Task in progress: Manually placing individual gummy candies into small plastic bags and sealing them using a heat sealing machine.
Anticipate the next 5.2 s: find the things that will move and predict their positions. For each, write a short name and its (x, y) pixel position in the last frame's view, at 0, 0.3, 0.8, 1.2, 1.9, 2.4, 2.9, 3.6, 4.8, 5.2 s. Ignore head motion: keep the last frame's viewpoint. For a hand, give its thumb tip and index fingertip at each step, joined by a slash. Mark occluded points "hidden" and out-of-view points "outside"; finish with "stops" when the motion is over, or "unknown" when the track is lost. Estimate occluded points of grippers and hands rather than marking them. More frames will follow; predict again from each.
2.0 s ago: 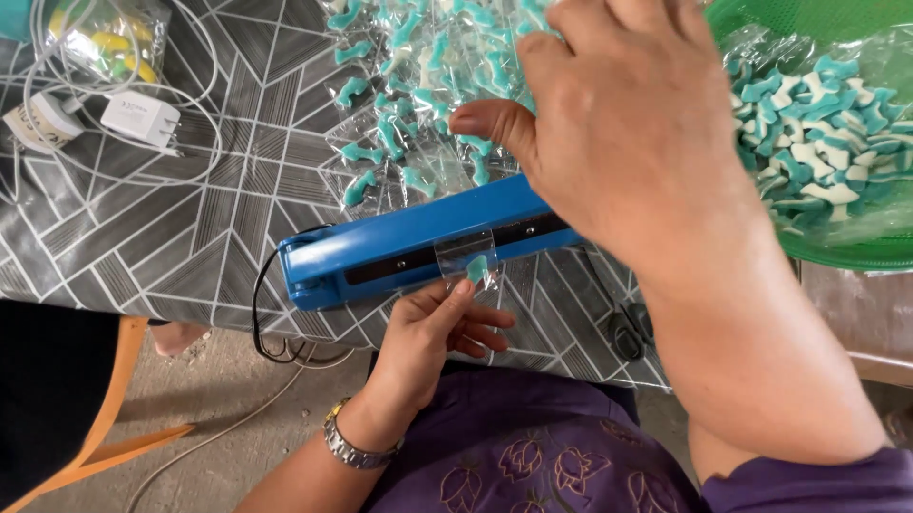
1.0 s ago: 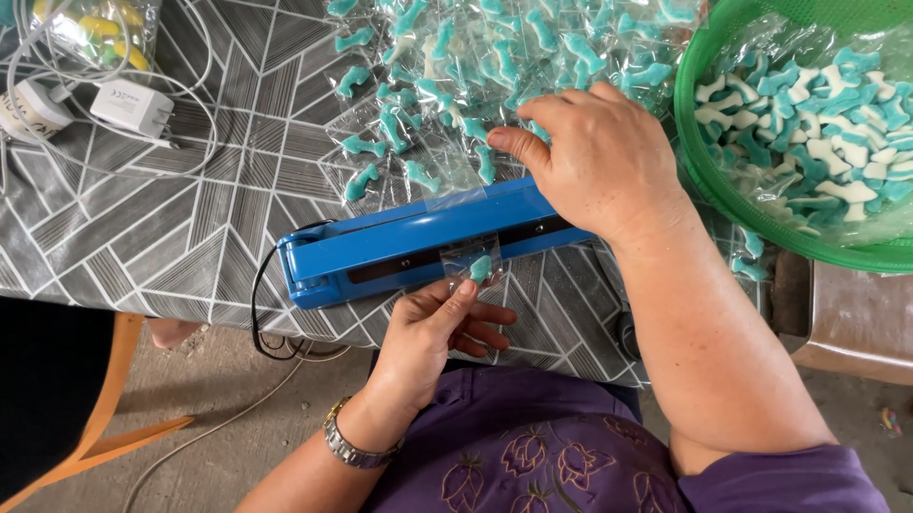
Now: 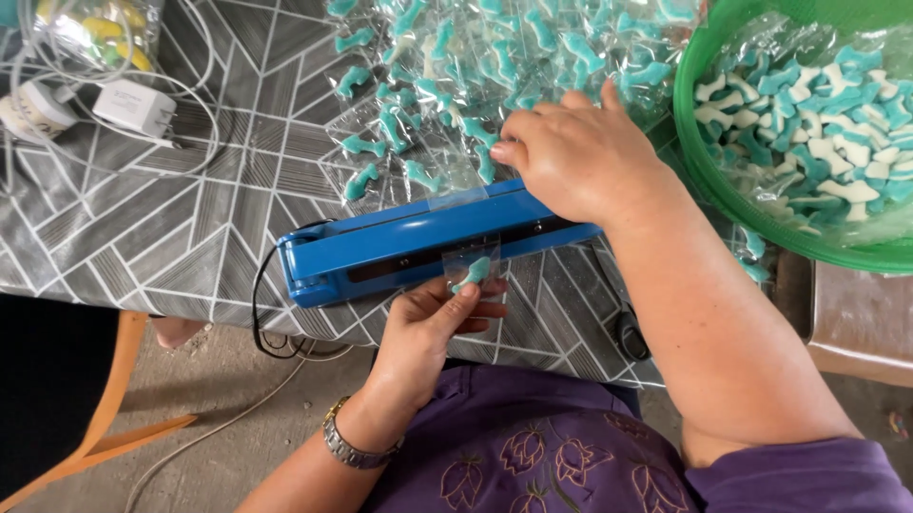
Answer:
blue heat sealer with black-handled lever: (459, 225) (458, 227) (459, 227) (460, 226) (456, 225) (457, 226) (472, 223) (493, 204) stops
left hand: (476, 284)/(493, 283) (479, 281)/(492, 275) (478, 280)/(494, 276) (479, 282)/(493, 274) (484, 283)/(497, 280) (484, 281)/(499, 281) (478, 287)/(490, 290) (479, 294)/(486, 294) (474, 286)/(493, 264) (478, 265)/(492, 260)
right hand: (498, 143)/(511, 143) (499, 139)/(507, 144) (500, 145)/(505, 148) (502, 138)/(507, 145) (503, 137)/(509, 139) (502, 136)/(510, 139) (513, 112)/(542, 98) (481, 292)/(497, 221) (627, 341)/(565, 272) (656, 325)/(584, 277)

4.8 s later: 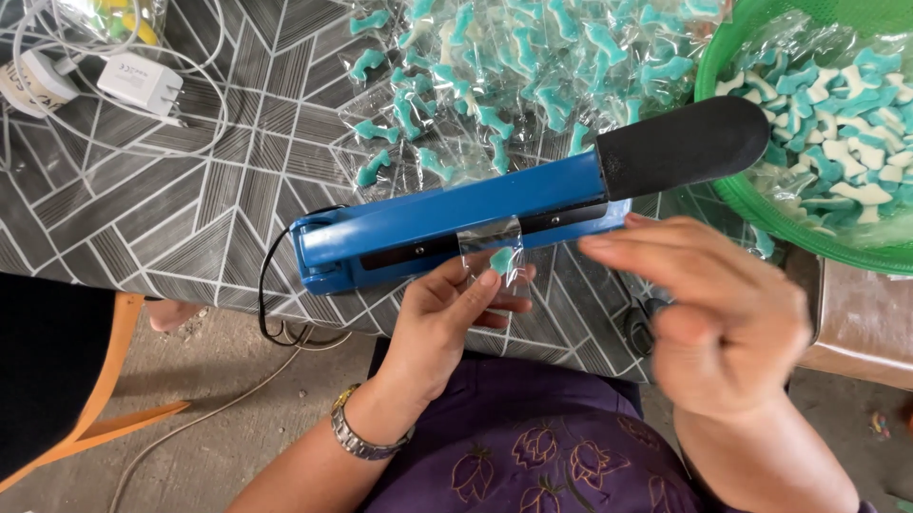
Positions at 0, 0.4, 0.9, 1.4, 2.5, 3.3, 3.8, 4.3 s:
clear plastic bag strip with gummy inside: (494, 254) (496, 236) (523, 265) (517, 274) (566, 293) (555, 306) (560, 324) (553, 328)
teal and white dolphin gummy: hidden hidden hidden hidden hidden (864, 140) (626, 294) (575, 294)
left hand: (493, 276)/(509, 254) (499, 254)/(510, 250) (529, 310)/(504, 222) (502, 243)/(508, 219) (568, 267)/(568, 258) (558, 293)/(565, 275) (572, 312)/(579, 265) (566, 309)/(568, 287)
right hand: (667, 333)/(594, 263) (695, 317)/(611, 268) (566, 283)/(548, 258) (527, 296)/(522, 294) (815, 191)/(810, 169) (837, 164)/(865, 155) (663, 292)/(640, 274) (595, 293)/(600, 286)

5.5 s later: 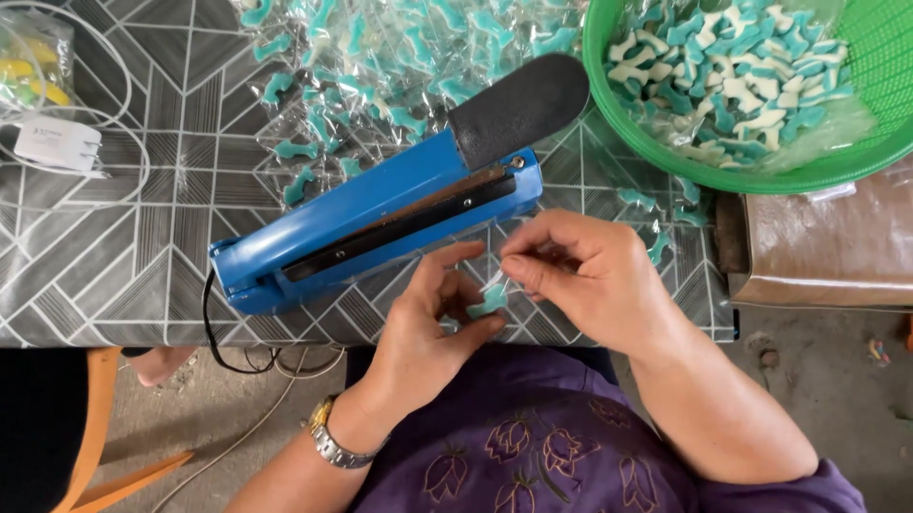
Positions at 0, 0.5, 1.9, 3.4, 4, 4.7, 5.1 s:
blue heat sealer with black-handled lever: (407, 177) (407, 177) (407, 177) (405, 195) (392, 209) stops
clear plastic bag strip with gummy inside: (488, 296) (485, 294) (478, 274) (431, 253) stops
teal and white dolphin gummy: (489, 301) (487, 294) (488, 284) (421, 231) stops
left hand: (499, 323)/(479, 250) (497, 318)/(469, 244) (483, 303)/(479, 287) (423, 250)/(449, 253) (433, 255)/(452, 258) (455, 269)/(461, 253) (450, 267)/(471, 259)
right hand: (506, 266)/(501, 261) (503, 281)/(506, 271) (493, 255)/(503, 213) (380, 80)/(455, 56) (407, 114)/(443, 96) (416, 118)/(433, 116) (420, 119)/(428, 109)

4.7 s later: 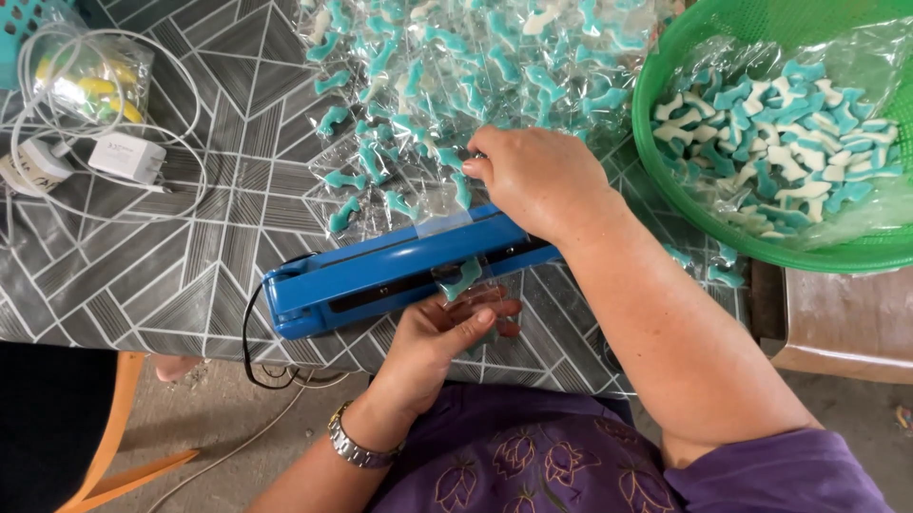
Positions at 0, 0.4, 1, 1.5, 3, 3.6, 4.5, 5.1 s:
blue heat sealer with black-handled lever: (439, 251) (438, 251) (435, 246) (438, 240) (451, 229) stops
clear plastic bag strip with gummy inside: (472, 292) (471, 294) (468, 295) (471, 291) (467, 292) (456, 280) (467, 297) (471, 297)
left hand: (494, 312)/(497, 293) (490, 311)/(509, 303) (485, 298)/(505, 292) (481, 286)/(505, 278) (469, 286)/(486, 277) (464, 281)/(473, 294) (459, 282)/(467, 292) (467, 275)/(475, 299)
right hand: (469, 163)/(482, 159) (471, 163)/(477, 151) (468, 161)/(477, 157) (469, 158)/(481, 145) (666, 185)/(679, 120) (459, 329)/(452, 247) (524, 257)/(508, 233) (458, 232)/(492, 263)

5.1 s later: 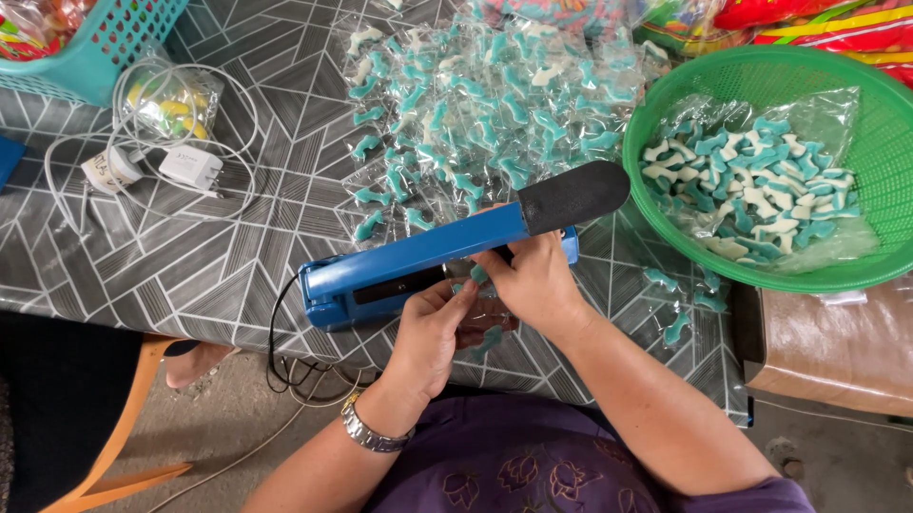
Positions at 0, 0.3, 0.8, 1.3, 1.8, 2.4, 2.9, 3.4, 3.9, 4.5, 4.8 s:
blue heat sealer with black-handled lever: (471, 237) (471, 237) (469, 239) (456, 251) (453, 252) (454, 253) (454, 252) (453, 250) (453, 250) (471, 239) (471, 235)
teal and white dolphin gummy: (475, 276) (475, 282) (489, 289) (489, 291) (488, 293) (495, 286) (494, 286) (494, 284) (493, 283) (488, 287) (488, 290)
left hand: (480, 279)/(486, 302) (477, 287)/(490, 300) (487, 295)/(500, 314) (488, 297)/(503, 310) (496, 297)/(502, 303) (501, 289)/(508, 300) (497, 287)/(507, 293) (503, 286)/(516, 293) (511, 285)/(512, 293) (493, 299)/(499, 293) (489, 301)/(499, 294)
right hand: (474, 244)/(502, 273) (488, 249)/(505, 238) (471, 157)/(505, 121) (479, 165)/(512, 171) (483, 183)/(504, 196) (488, 187)/(501, 201) (490, 190)/(501, 205) (493, 187)/(505, 204) (498, 185)/(510, 204) (612, 204)/(628, 129) (497, 312)/(501, 243)

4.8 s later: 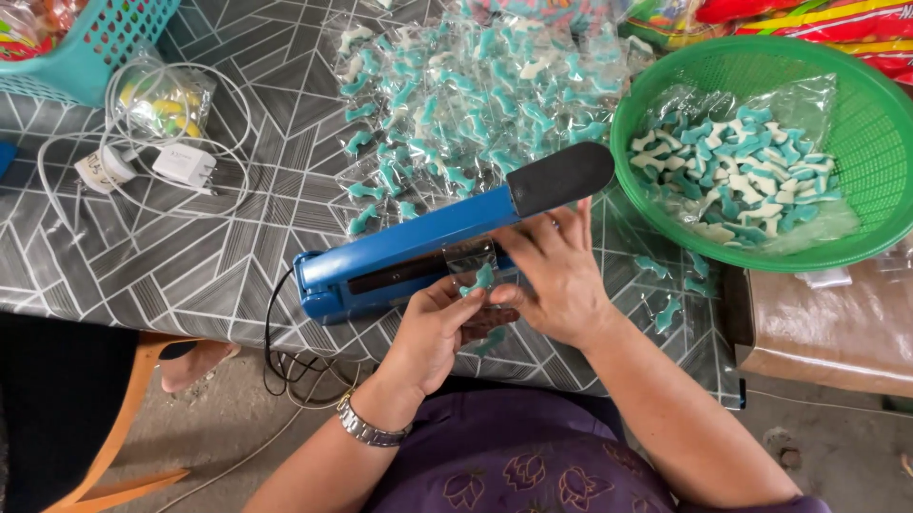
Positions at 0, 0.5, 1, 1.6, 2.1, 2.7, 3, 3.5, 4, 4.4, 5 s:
clear plastic bag strip with gummy inside: (478, 291) (475, 295) (479, 291) (479, 297) (515, 310) (519, 308) (520, 300) (527, 308) (528, 316) stops
teal and white dolphin gummy: (481, 279) (476, 285) (483, 278) (484, 280) (515, 330) (493, 338) (496, 339) (500, 341) (500, 347) (498, 348) (509, 351)
teal and white dolphin gummy: hidden hidden hidden hidden hidden hidden hidden (640, 250) (563, 273) (545, 285) (534, 305)
left hand: (482, 289)/(492, 283) (482, 289)/(491, 281) (482, 288)/(493, 279) (483, 290)/(493, 281) (501, 304)/(508, 284) (507, 295)/(510, 286) (510, 292)/(515, 284) (523, 298)/(529, 282) (526, 305)/(534, 288) (522, 307)/(529, 286) (544, 340)/(528, 287)
right hand: (490, 300)/(493, 232) (457, 327)/(453, 243) (494, 225)/(502, 187) (483, 253)/(484, 248) (521, 309)/(520, 280) (761, 203)/(778, 201) (761, 216)/(786, 219) (660, 256)/(667, 234) (586, 281)/(575, 271) (569, 285)/(550, 271) (542, 293)/(534, 288)

